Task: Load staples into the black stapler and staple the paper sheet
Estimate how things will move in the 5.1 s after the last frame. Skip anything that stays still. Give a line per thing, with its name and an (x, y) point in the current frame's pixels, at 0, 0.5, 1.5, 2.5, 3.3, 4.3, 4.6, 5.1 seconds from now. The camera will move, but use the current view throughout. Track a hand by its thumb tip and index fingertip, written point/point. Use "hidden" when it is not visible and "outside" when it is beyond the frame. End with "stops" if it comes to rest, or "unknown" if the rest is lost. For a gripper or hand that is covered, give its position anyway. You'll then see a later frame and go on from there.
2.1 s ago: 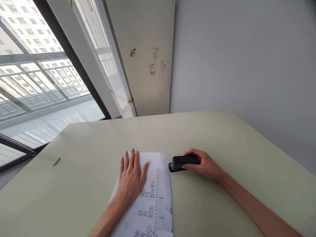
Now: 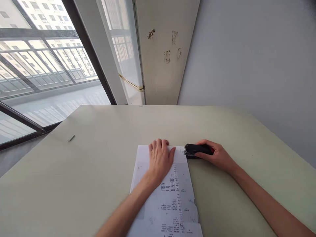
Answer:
printed paper sheet: (164, 192) (165, 193) (166, 194) (166, 194) (166, 194) (159, 189) (164, 181) (199, 177)
left hand: (172, 148)/(169, 146) (173, 148)/(170, 147) (174, 148)/(170, 147) (174, 149)/(170, 147) (170, 147)/(170, 148) (164, 142)/(163, 147) (165, 137)/(165, 144) (168, 131)/(167, 136)
right hand: (194, 153)/(195, 149) (194, 153)/(195, 148) (178, 133)/(176, 139) (176, 137)/(175, 141) (176, 139)/(174, 135) (201, 148)/(193, 145) (191, 162)/(187, 157) (225, 164)/(227, 173)

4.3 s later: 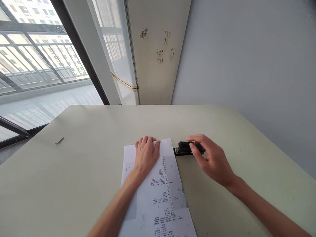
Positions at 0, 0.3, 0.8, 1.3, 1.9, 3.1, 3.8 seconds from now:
black stapler: (190, 148) (191, 145) (191, 145) (191, 145) (191, 145) (182, 140) (181, 140)
printed paper sheet: (154, 188) (159, 179) (192, 173) (233, 151) (234, 140) (234, 131) (234, 131)
left hand: (158, 142)/(157, 146) (159, 136)/(159, 143) (162, 131)/(161, 135) (164, 137)/(163, 141) (165, 138)/(163, 142) (168, 147)/(169, 143) (169, 148)/(168, 143)
right hand: (193, 145)/(186, 143) (183, 159)/(180, 155) (215, 160)/(218, 168) (246, 134)/(249, 135) (224, 135)/(222, 129) (193, 133)/(185, 138) (193, 133)/(184, 136)

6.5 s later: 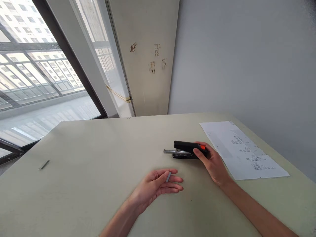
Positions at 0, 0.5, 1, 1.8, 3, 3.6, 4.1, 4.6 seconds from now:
black stapler: (189, 150) (176, 159) (176, 159) (176, 159) (177, 159) (164, 156) (130, 130) (129, 128)
short strip of staples: (168, 176) (170, 175) (175, 176) (205, 145) stops
left hand: (170, 170)/(177, 173) (170, 170)/(177, 170) (165, 165)/(182, 168) (167, 165)/(175, 174) (167, 174)/(165, 154) (161, 156)/(160, 150) (128, 127)/(125, 125) (132, 131)/(125, 119)
right hand: (194, 149)/(193, 145) (184, 164)/(182, 154) (175, 182)/(173, 172) (203, 145)/(205, 141) (185, 165)/(184, 158) (184, 165)/(180, 153) (184, 162)/(180, 154) (183, 161)/(179, 156)

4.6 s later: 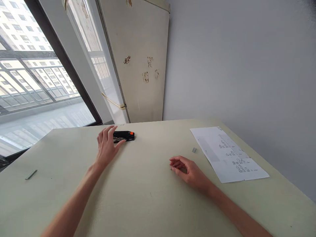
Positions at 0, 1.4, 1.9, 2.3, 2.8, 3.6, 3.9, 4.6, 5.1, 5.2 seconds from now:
printed paper sheet: (223, 153) (223, 153) (223, 153) (223, 153) (223, 153) (223, 153) (223, 153) (185, 166) (171, 177) (165, 181)
short strip of staples: (195, 150) (195, 150) (195, 150) (195, 150) (195, 150) (195, 150) (194, 150) (181, 152) (188, 149) (185, 150)
left hand: (125, 138)/(119, 127) (140, 162)/(141, 151) stops
right hand: (173, 168)/(170, 163) (172, 167)/(170, 170) (173, 167)/(171, 170) (172, 166)/(171, 169) (173, 166)/(171, 168) (192, 151)/(196, 143) (193, 151)/(195, 150) (187, 150)/(181, 153) (191, 147)/(186, 150) (189, 148)/(184, 151)

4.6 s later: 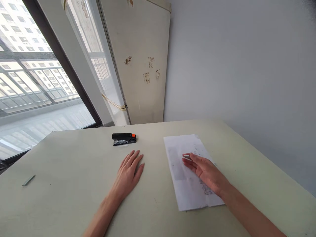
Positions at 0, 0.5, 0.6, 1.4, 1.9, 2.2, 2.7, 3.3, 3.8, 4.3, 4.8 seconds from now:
printed paper sheet: (191, 169) (177, 181) (170, 185) (113, 203) (112, 191) stops
short strip of staples: (187, 155) (193, 152) (190, 153) (146, 150) (139, 145) stops
left hand: (143, 165)/(144, 155) (155, 180)/(159, 163) (149, 182)/(153, 165) (96, 186)/(102, 172) (96, 187)/(99, 173) (94, 186)/(98, 173) (142, 183)/(142, 167) (174, 193)/(176, 174) stops
right hand: (193, 152)/(185, 155) (196, 149)/(191, 152) (194, 151)/(189, 154) (144, 152)/(145, 147) (138, 147)/(137, 144) (140, 149)/(142, 144) (179, 162)/(178, 169) (177, 162)/(177, 169) stops

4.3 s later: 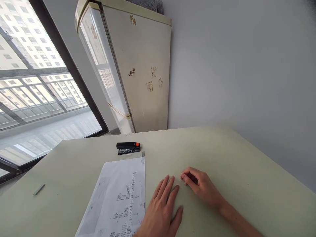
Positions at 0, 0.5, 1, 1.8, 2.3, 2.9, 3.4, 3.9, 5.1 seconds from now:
black stapler: (128, 147) (128, 147) (128, 147) (127, 148) (126, 147) (127, 146) (169, 164) (189, 183) (187, 183)
left hand: (179, 208)/(183, 186) (179, 208)/(183, 186) (179, 207)/(182, 187) (131, 147)/(130, 141) (125, 147)/(122, 145) (126, 147)/(124, 143) (165, 168)/(162, 161) (188, 188)/(185, 182) (176, 189)/(174, 187)
right hand: (182, 175)/(183, 182) (182, 175)/(183, 183) (182, 174)/(183, 182) (183, 174)/(184, 182) (183, 174)/(183, 181) (183, 174)/(183, 181) (198, 162)/(192, 167) (194, 168)/(192, 179) (199, 169)/(191, 172)

